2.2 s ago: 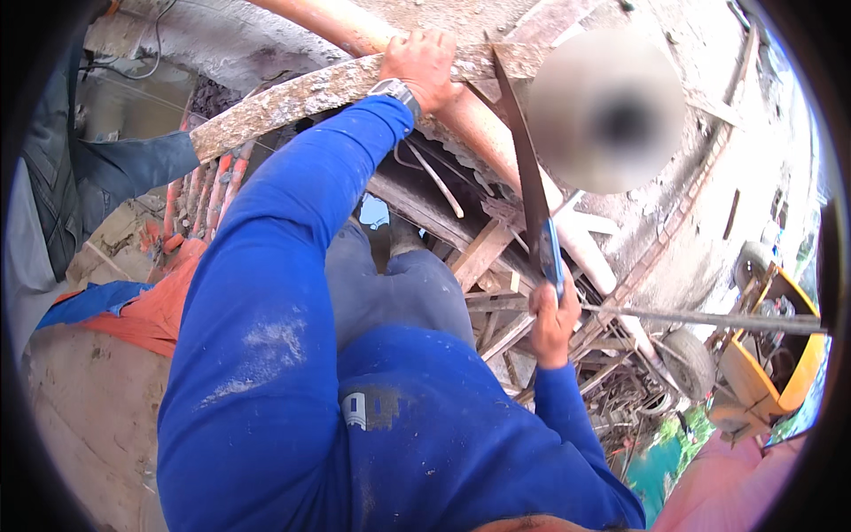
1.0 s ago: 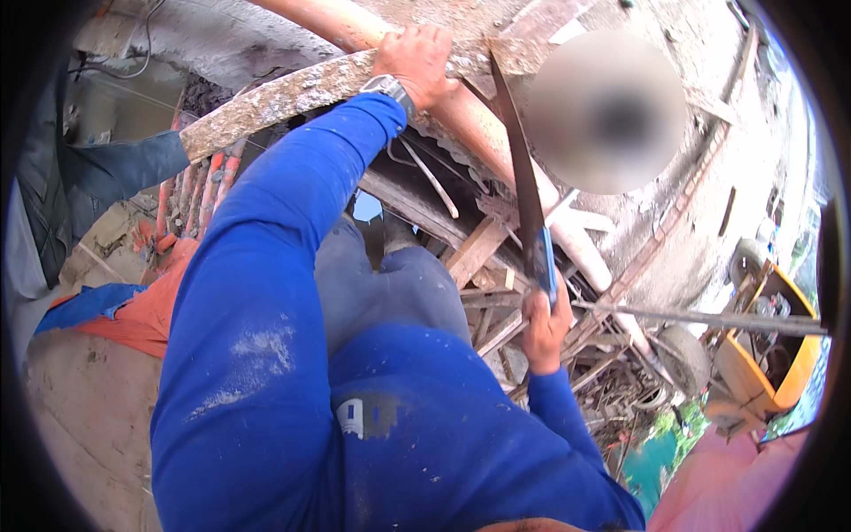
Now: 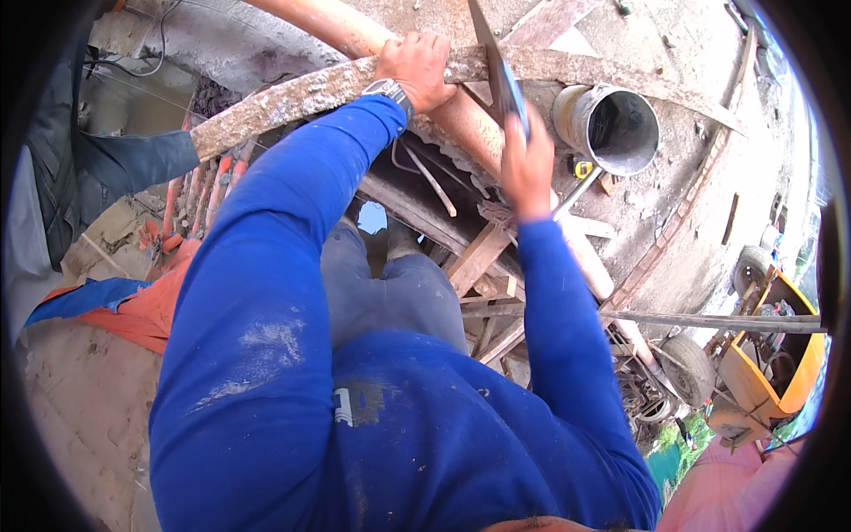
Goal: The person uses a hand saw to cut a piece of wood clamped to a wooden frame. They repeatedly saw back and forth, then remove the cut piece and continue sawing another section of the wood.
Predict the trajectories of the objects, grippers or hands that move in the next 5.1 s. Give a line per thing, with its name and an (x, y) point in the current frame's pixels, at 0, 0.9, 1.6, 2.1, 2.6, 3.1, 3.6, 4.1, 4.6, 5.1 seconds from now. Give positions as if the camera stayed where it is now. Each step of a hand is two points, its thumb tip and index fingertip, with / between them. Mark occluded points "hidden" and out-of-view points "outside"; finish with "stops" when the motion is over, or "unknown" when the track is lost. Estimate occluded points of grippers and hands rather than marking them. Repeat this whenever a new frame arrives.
hand saw with blue handle: (496, 66) (515, 161) (496, 51) (513, 157) (514, 188) (506, 134) (492, 52) (491, 37) (501, 109) (516, 199)
long weathered wooden plank: (612, 74) (523, 66) (615, 77) (524, 66) (516, 66) (615, 74) (615, 76) (613, 70) (586, 67) (622, 78)
right hand: (512, 117)/(511, 105) (530, 226)/(531, 205) (504, 97)/(504, 88) (520, 220)/(528, 196) (525, 285)/(532, 259) (516, 207)/(523, 187) (505, 108)/(509, 93) (500, 81)/(504, 72) (509, 169)/(514, 152) (521, 285)/(526, 262)

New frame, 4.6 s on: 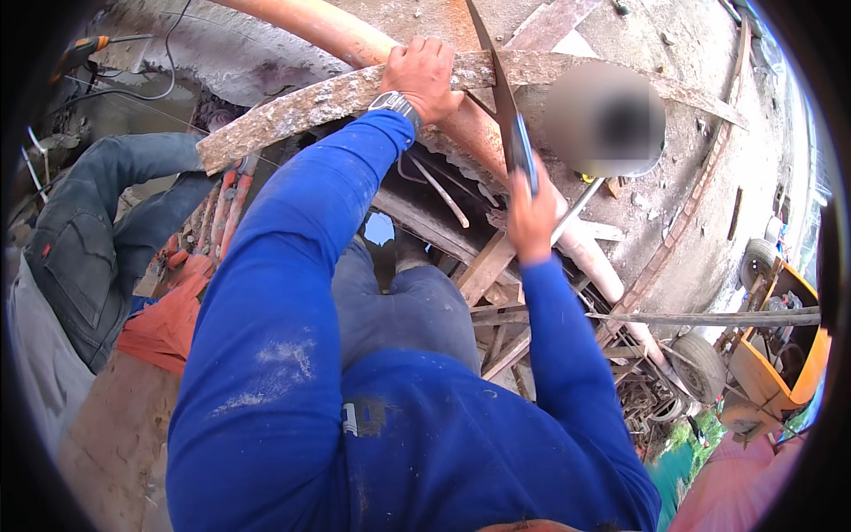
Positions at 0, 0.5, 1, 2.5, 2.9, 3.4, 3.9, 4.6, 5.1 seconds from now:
hand saw with blue handle: (508, 113) (528, 203) (521, 163) (539, 131) (550, 125) (548, 119) (546, 145) stops
short cement-crusted piece of wood: (338, 96) (339, 96) (338, 99) (347, 97) (360, 95) (300, 147) (198, 378) (310, 365) (305, 333)
long weathered wooden plank: (585, 66) (621, 75) (621, 73) (632, 81) (632, 81) (632, 81) (632, 81) hidden hidden
left hand: (458, 90)/(446, 59) (458, 91)/(446, 58) (458, 91)/(446, 59) (458, 100)/(447, 57) (438, 93)/(432, 47) (359, 171)/(292, 113) (239, 389)/(176, 356) (315, 389)/(277, 380) (310, 357)/(294, 353)
right hand: (518, 173)/(521, 156) (535, 290)/(539, 267) (534, 247)/(542, 224) (536, 229)/(543, 208) (508, 198)/(526, 172) (514, 183)/(528, 165) (487, 243)/(482, 234) (335, 347)/(313, 337) (318, 322)/(308, 322)

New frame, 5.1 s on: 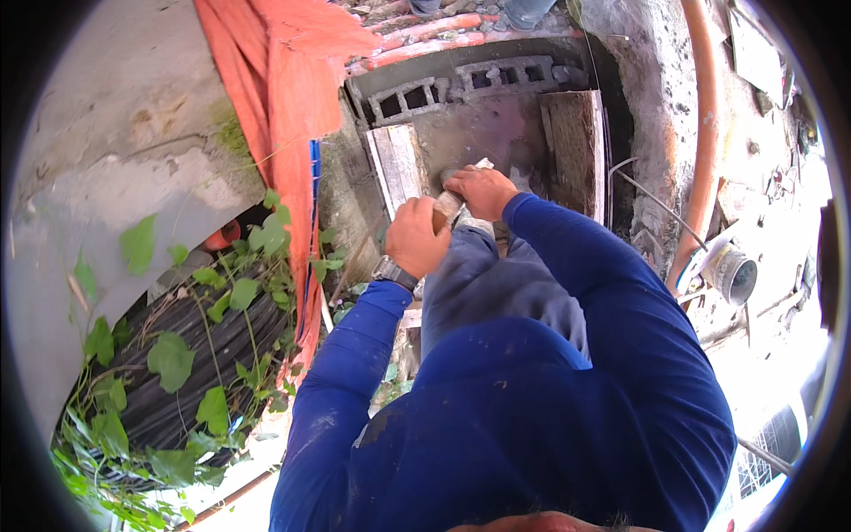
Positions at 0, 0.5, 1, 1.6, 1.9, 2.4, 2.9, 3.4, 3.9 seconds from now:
short cement-crusted piece of wood: (455, 199) (426, 152) (426, 146) (425, 157) (426, 153) (431, 166) (430, 165) (422, 150) (423, 152)
left hand: (446, 226)/(432, 206) (418, 178)/(400, 174) (423, 171)/(403, 169) (397, 165)/(378, 154) (394, 163)/(375, 161) (397, 165)/(378, 161) (386, 170)/(370, 164) (384, 166)/(367, 164) (392, 161)/(376, 165)
right hand: (468, 203)/(453, 192) (542, 235)/(539, 224) (502, 196)/(501, 187) (427, 173)/(431, 174) (420, 171)/(439, 159) (426, 177)/(438, 167) (426, 178)/(439, 168) (415, 167)/(411, 162) (428, 169)/(425, 161)

